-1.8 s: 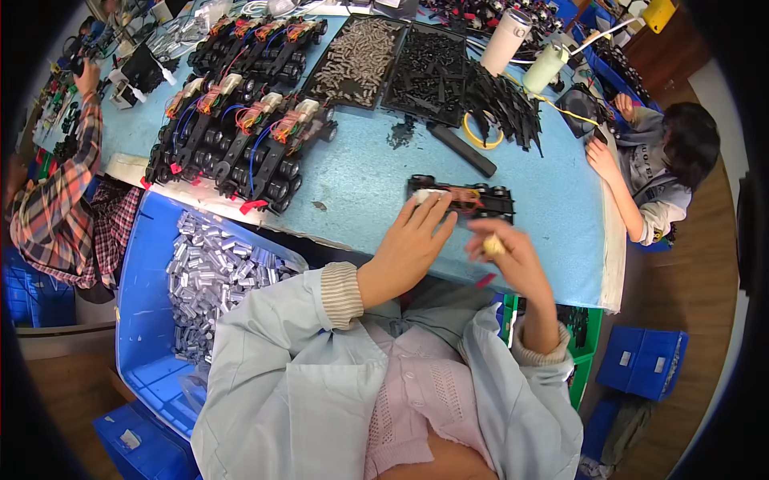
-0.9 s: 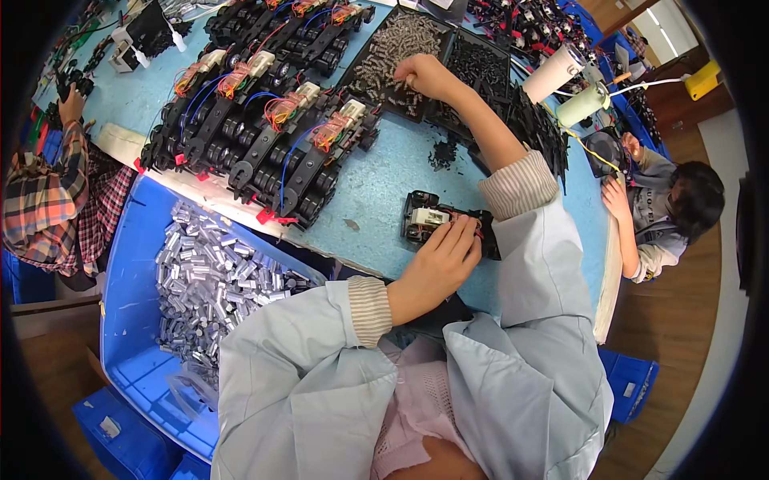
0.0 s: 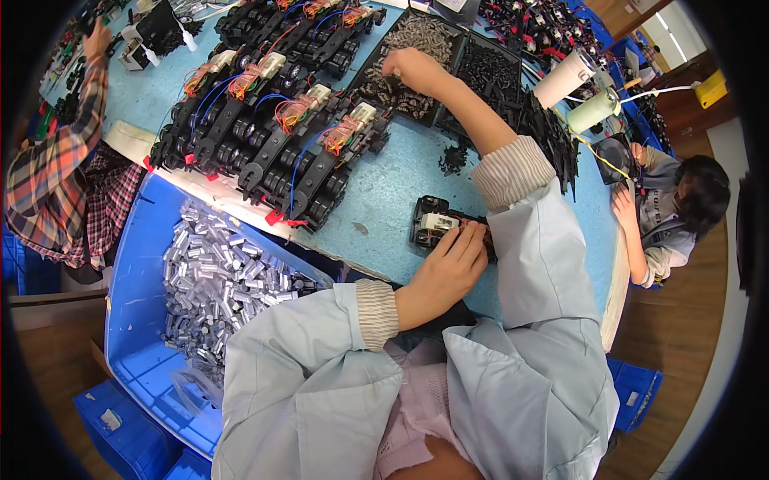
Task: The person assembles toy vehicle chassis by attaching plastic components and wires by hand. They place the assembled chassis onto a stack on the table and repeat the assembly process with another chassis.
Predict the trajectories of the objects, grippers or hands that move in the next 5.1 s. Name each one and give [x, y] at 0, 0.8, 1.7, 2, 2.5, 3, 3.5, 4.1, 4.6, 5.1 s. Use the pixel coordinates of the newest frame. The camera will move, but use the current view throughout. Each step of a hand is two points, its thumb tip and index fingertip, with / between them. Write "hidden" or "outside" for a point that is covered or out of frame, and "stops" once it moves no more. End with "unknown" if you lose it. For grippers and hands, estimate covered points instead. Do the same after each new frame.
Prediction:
black toy truck chassis with wires: [457, 230] [465, 234] [471, 235] [470, 237] [501, 258] stops
flat black plastic cover plate: hidden hidden [448, 309] [450, 304] [533, 206] [531, 171] [482, 172] [494, 203] [513, 189] [520, 194]
left hand: [470, 271]/[479, 247] [464, 270]/[475, 246] [430, 297]/[440, 287] [439, 303]/[453, 293] [500, 223]/[499, 225] [504, 198]/[498, 203] [453, 162]/[453, 168] [474, 183]/[475, 192] [500, 192]/[493, 199] [512, 199]/[501, 205]
right hand: [401, 71]/[390, 68] [430, 81]/[425, 75] [497, 240]/[492, 235] [491, 243]/[487, 235] [551, 244]/[554, 219] [507, 197]/[504, 188] [483, 193]/[481, 199] [503, 191]/[502, 170] [512, 189]/[505, 178] [525, 196]/[519, 183]

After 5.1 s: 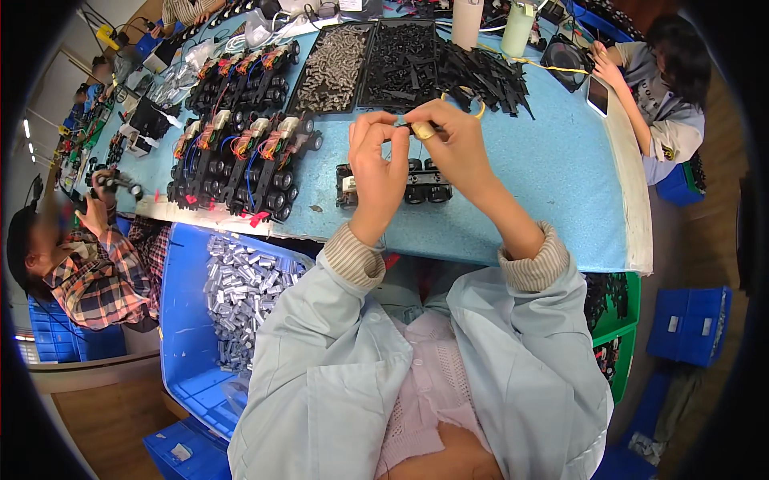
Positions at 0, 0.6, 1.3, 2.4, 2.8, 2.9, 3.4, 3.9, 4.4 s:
black toy truck chassis with wires: [406, 182] [406, 182] [406, 182] [390, 182] [385, 185] [382, 183] [382, 190] [377, 190] [368, 190]
flat black plastic cover plate: [406, 124] [412, 133] [404, 143] [434, 193] [420, 222] [418, 219] [426, 220] stops
narrow black plastic strip: hidden hidden hidden hidden [486, 101] [437, 127] [408, 181] [409, 190] [405, 191]
left hand: [405, 132]/[397, 142] [406, 138]/[401, 146] [375, 146]/[382, 162] [400, 191]/[397, 188] [391, 208]/[390, 205] [387, 210]/[387, 207] [392, 215]/[392, 211] [392, 218]/[392, 215] [393, 220]/[392, 219]
right hand: [421, 125]/[409, 117] [420, 139]/[407, 118] [422, 148]/[410, 123] [464, 104]/[468, 100] [487, 103]/[485, 100] [453, 132]/[450, 127] [410, 171]/[415, 171] [416, 181]/[429, 180] [419, 186]/[424, 183]

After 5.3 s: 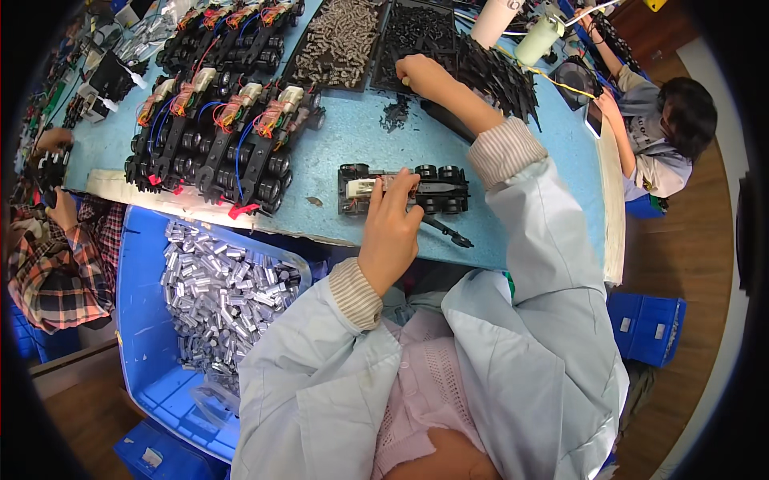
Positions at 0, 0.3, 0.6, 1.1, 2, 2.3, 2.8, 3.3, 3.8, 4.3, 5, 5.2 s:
black toy truck chassis with wires: [402, 190] [401, 189] [400, 190] [407, 192] [407, 191] [405, 192] [406, 191] [408, 192] [437, 189] [420, 187] [415, 219] [411, 222]
flat black plastic cover plate: [441, 228] [442, 227] [444, 228] [446, 229] [449, 229] [449, 228] [449, 229] [451, 230] [457, 179] [432, 185] [442, 217] [442, 222]
left hand: [406, 220]/[409, 219] [405, 220]/[409, 216] [407, 218]/[411, 215] [410, 216]/[412, 214] [410, 218]/[414, 216] [411, 217]/[415, 214] [411, 217]/[416, 216] [415, 216]/[417, 213] [427, 182]/[421, 186] [410, 184]/[400, 190] [404, 241]/[417, 223] [408, 245]/[419, 227]
right hand: [404, 79]/[401, 74] [418, 88]/[414, 77] [449, 187]/[442, 176] [442, 189]/[434, 172] [446, 186]/[438, 175] [441, 188]/[435, 179] [439, 188]/[439, 183] [440, 187]/[433, 179] [471, 198]/[471, 176] [449, 192]/[443, 180] [459, 219]/[460, 198] [455, 221]/[459, 203]

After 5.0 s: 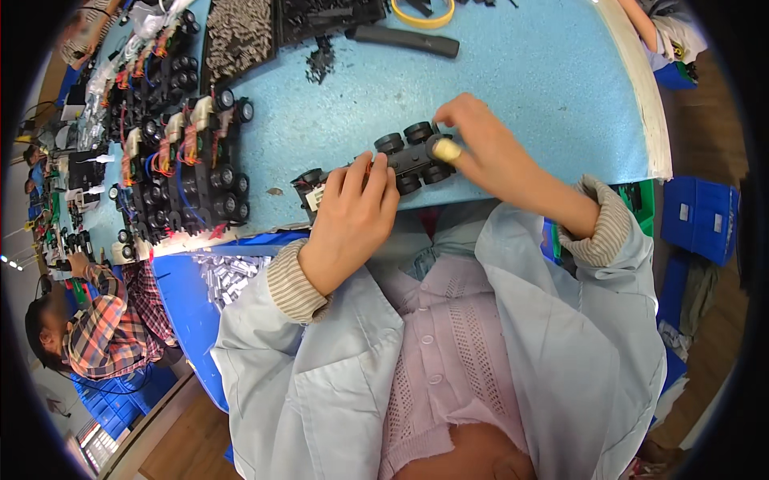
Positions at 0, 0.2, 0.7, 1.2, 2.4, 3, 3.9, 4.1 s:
black toy truck chassis with wires: [377, 173] [381, 174] [377, 176] [376, 170] [213, 182] [225, 159] [131, 233] [131, 233]
stack of toy truck chassis: [180, 168] [180, 168] [180, 168] [180, 168] [180, 180] [180, 177] [88, 291] [88, 291]
left hand: [379, 198]/[386, 173] [386, 201]/[391, 176] [383, 203]/[390, 174] [379, 197]/[392, 156] [144, 161]/[143, 161] [151, 173]/[153, 170] unknown
right hand: [438, 150]/[428, 126] [438, 152]/[440, 127] [462, 138]/[453, 111] [473, 137]/[460, 102] [179, 174]/[176, 129] [217, 182]/[241, 120] [149, 155]/[140, 108] unknown

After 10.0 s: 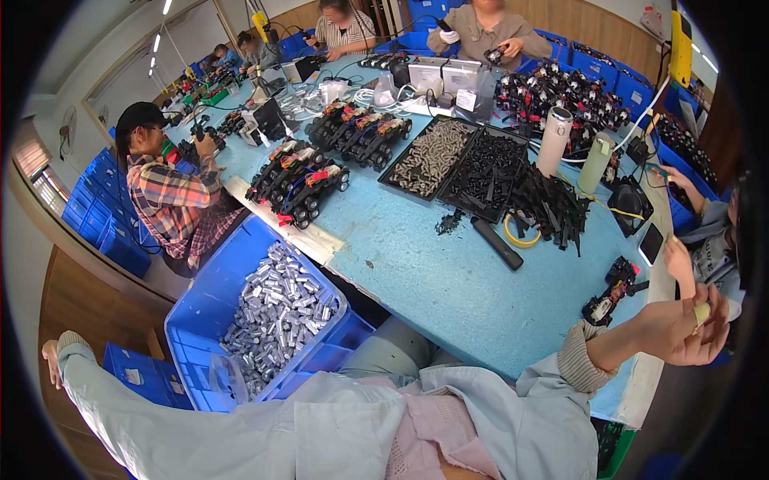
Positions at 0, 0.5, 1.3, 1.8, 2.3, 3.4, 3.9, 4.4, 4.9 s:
black toy truck chassis with wires: [610, 292] [610, 292] [527, 327] [424, 271] stops
left hand: [49, 369]/[60, 395] [262, 309]/[253, 279] [428, 379]/[441, 365] [439, 365]/[448, 356] [438, 368]/[446, 360] [401, 221]/[407, 207] [450, 190]/[447, 208] [427, 259]/[425, 245] [409, 281]/[422, 259]
right hand: [705, 308]/[723, 325] [631, 293]/[661, 277] [505, 350]/[540, 326] [421, 208]/[416, 196] [433, 169]/[430, 168] [422, 212]/[418, 212] [460, 222]/[458, 217] [451, 254]/[448, 245] [449, 267]/[447, 262]

